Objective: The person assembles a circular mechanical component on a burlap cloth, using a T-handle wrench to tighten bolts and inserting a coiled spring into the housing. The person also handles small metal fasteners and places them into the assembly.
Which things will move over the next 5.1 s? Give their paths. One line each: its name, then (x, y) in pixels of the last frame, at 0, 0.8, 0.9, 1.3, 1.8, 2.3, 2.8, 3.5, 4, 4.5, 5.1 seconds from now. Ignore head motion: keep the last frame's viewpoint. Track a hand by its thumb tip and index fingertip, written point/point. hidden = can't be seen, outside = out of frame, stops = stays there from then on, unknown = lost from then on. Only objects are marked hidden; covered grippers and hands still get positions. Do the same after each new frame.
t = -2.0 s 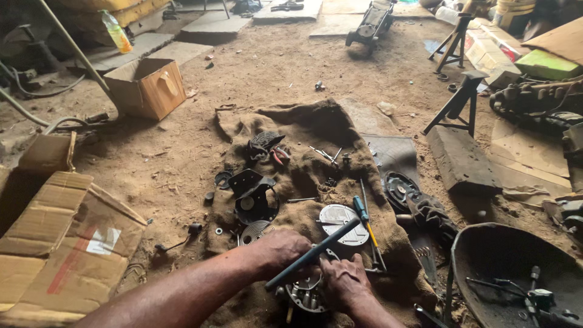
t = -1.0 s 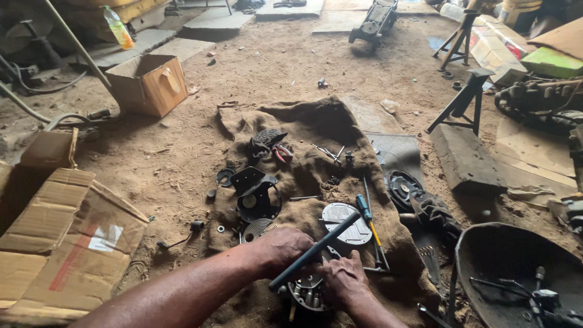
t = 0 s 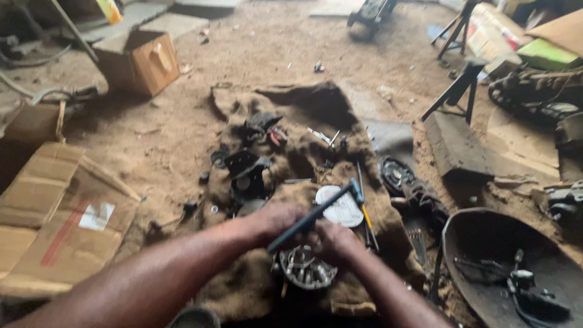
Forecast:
T-handle wrench with blue grip: (311, 216) (356, 209) (365, 209) (365, 211) (369, 213) (338, 233) (350, 225) (343, 219) stops
left hand: (308, 246)/(308, 237) (351, 243)/(350, 220) (363, 248)/(364, 201) (365, 240)/(365, 205) (365, 240)/(365, 211) (345, 208)/(346, 212) (347, 202)/(350, 228) (344, 236)/(340, 228) (348, 233)/(331, 207) (353, 222)/(339, 224) (351, 226)/(340, 229)
right hand: (304, 247)/(310, 236) (337, 232)/(333, 228) (341, 231)/(338, 222) (337, 235)/(337, 230) (335, 235)/(336, 231) (326, 244)/(329, 251) (332, 240)/(340, 246) (337, 229)/(341, 236) (329, 237)/(331, 240) (334, 236)/(343, 241) (334, 232)/(338, 243)

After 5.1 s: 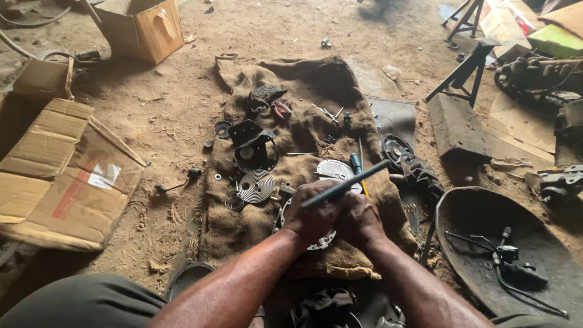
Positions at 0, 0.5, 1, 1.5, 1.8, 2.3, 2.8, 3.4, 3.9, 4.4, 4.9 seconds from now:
T-handle wrench with blue grip: (345, 185) (338, 187) (333, 184) (332, 178) (344, 179) (349, 179) (343, 176) (348, 177) (351, 176) (350, 173) (344, 178)
left hand: (353, 196)/(343, 199) (336, 194)/(337, 192) (344, 190)/(336, 187) (337, 190)/(340, 177) (343, 191)/(333, 184) (343, 191)/(336, 186) (348, 190)/(340, 185) (346, 188)/(341, 184) (377, 213)/(342, 152) (363, 202)/(347, 158) (347, 198)/(347, 167)
right hand: (335, 204)/(338, 215) (330, 207)/(332, 210) (328, 200)/(332, 215) (328, 201)/(330, 208) (338, 202)/(344, 204) (334, 204)/(338, 209) (335, 211)/(340, 215) (333, 204)/(338, 211) (333, 211)/(337, 208) (333, 207)/(337, 206) (358, 190)/(330, 168)

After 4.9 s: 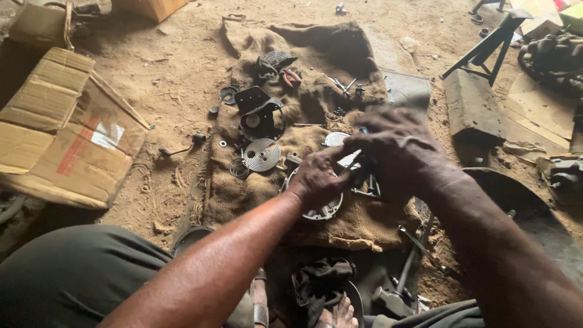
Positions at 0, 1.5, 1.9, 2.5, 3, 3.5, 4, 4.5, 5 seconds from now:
T-handle wrench with blue grip: (363, 150) (406, 144) (387, 149) (370, 154) (377, 153) (374, 149) (364, 152) (345, 153) (335, 147)
left hand: (365, 171)/(366, 139) (303, 172)/(287, 167) (291, 181)/(275, 176) (293, 183)/(279, 180) (290, 185)/(280, 181) (295, 183)/(277, 175) (290, 186)/(280, 183) (305, 216)/(276, 167) (303, 228)/(275, 172)
right hand: (376, 163)/(349, 139) (414, 144)/(414, 144) (391, 153)/(395, 151) (371, 157)/(369, 157) (375, 142)/(383, 121) (390, 158)/(375, 142) (367, 158)/(380, 148) (350, 156)/(358, 153) (338, 145)/(344, 151)

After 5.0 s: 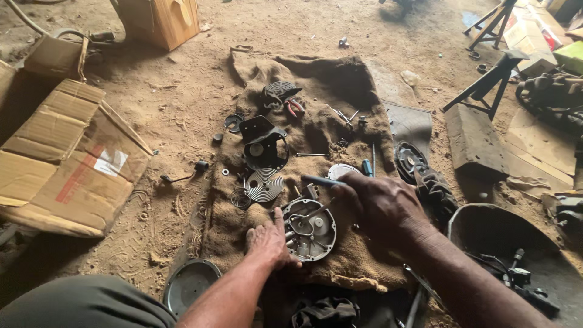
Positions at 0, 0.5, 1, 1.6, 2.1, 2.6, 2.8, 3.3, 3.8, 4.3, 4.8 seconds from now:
T-handle wrench with blue grip: (333, 190) (343, 180) (346, 204) (350, 217) (348, 230) (353, 214) (353, 213) (355, 199) (354, 207) (353, 209) (343, 200)
right hand: (337, 189)/(342, 192) (350, 180)/(354, 191) (354, 209)/(360, 213) (357, 218)/(357, 218) (348, 216)/(352, 225) (358, 211)/(355, 204) (362, 211)/(358, 213) (359, 202)/(361, 201) (362, 206)/(354, 206) (359, 206)/(351, 209) (340, 191)/(348, 193)

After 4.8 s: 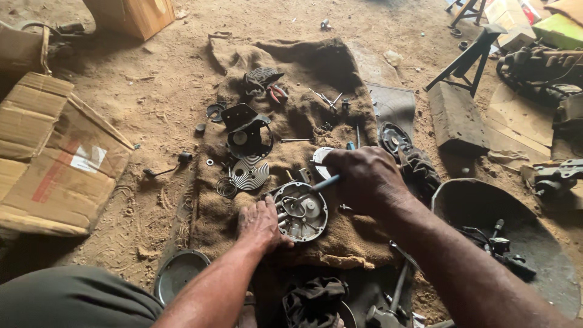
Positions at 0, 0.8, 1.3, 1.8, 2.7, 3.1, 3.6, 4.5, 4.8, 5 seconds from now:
T-handle wrench with blue grip: (330, 182) (398, 221) (338, 251) stops
round cast metal housing: (300, 212) (295, 214) (296, 218) (294, 218) (344, 186) (331, 185) (291, 221) (292, 214) (293, 220) (294, 222)
coiled spring with thin metal rod: (226, 188) (226, 188) (226, 188) (226, 188) (226, 188) (226, 188) (226, 188) (221, 172) (244, 167) (268, 162)
left hand: (294, 247)/(265, 195) (289, 247)/(261, 199) (286, 207)/(263, 195) (272, 188)/(251, 194) (390, 218)/(356, 179) (358, 196)/(323, 194) (278, 214)/(251, 213) (232, 169)/(224, 166) (217, 150)/(219, 154) (252, 137)/(257, 146)
right hand: (325, 173)/(333, 175) (391, 204)/(384, 202) (355, 250)/(349, 237) (334, 222)/(336, 215) (354, 199)/(339, 219) (348, 187)/(339, 202) (300, 208)/(319, 196) (303, 221)/(317, 196) (304, 214)/(319, 198) (297, 202)/(314, 170)

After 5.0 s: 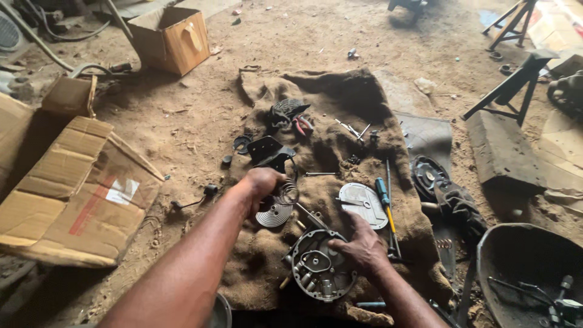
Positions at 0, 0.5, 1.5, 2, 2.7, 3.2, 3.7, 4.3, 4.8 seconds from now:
coiled spring with thin metal rod: (297, 202) (293, 204) (291, 219) (291, 225) (291, 223) (296, 218) stops
left hand: (281, 176)/(286, 185) (281, 182)/(284, 194) (272, 208)/(282, 199) (274, 212)/(275, 212) (275, 215)/(270, 224) (283, 212)/(279, 221) (285, 210)/(282, 222) (276, 222)/(293, 207) (278, 219)/(296, 194)
right hand: (327, 244)/(345, 209) (308, 228)/(298, 222) (321, 244)/(305, 228) (329, 241)/(305, 226) (326, 229)/(316, 217) (335, 219)/(330, 214) (326, 225)/(322, 219) (323, 227)/(316, 224) (331, 226)/(324, 223)

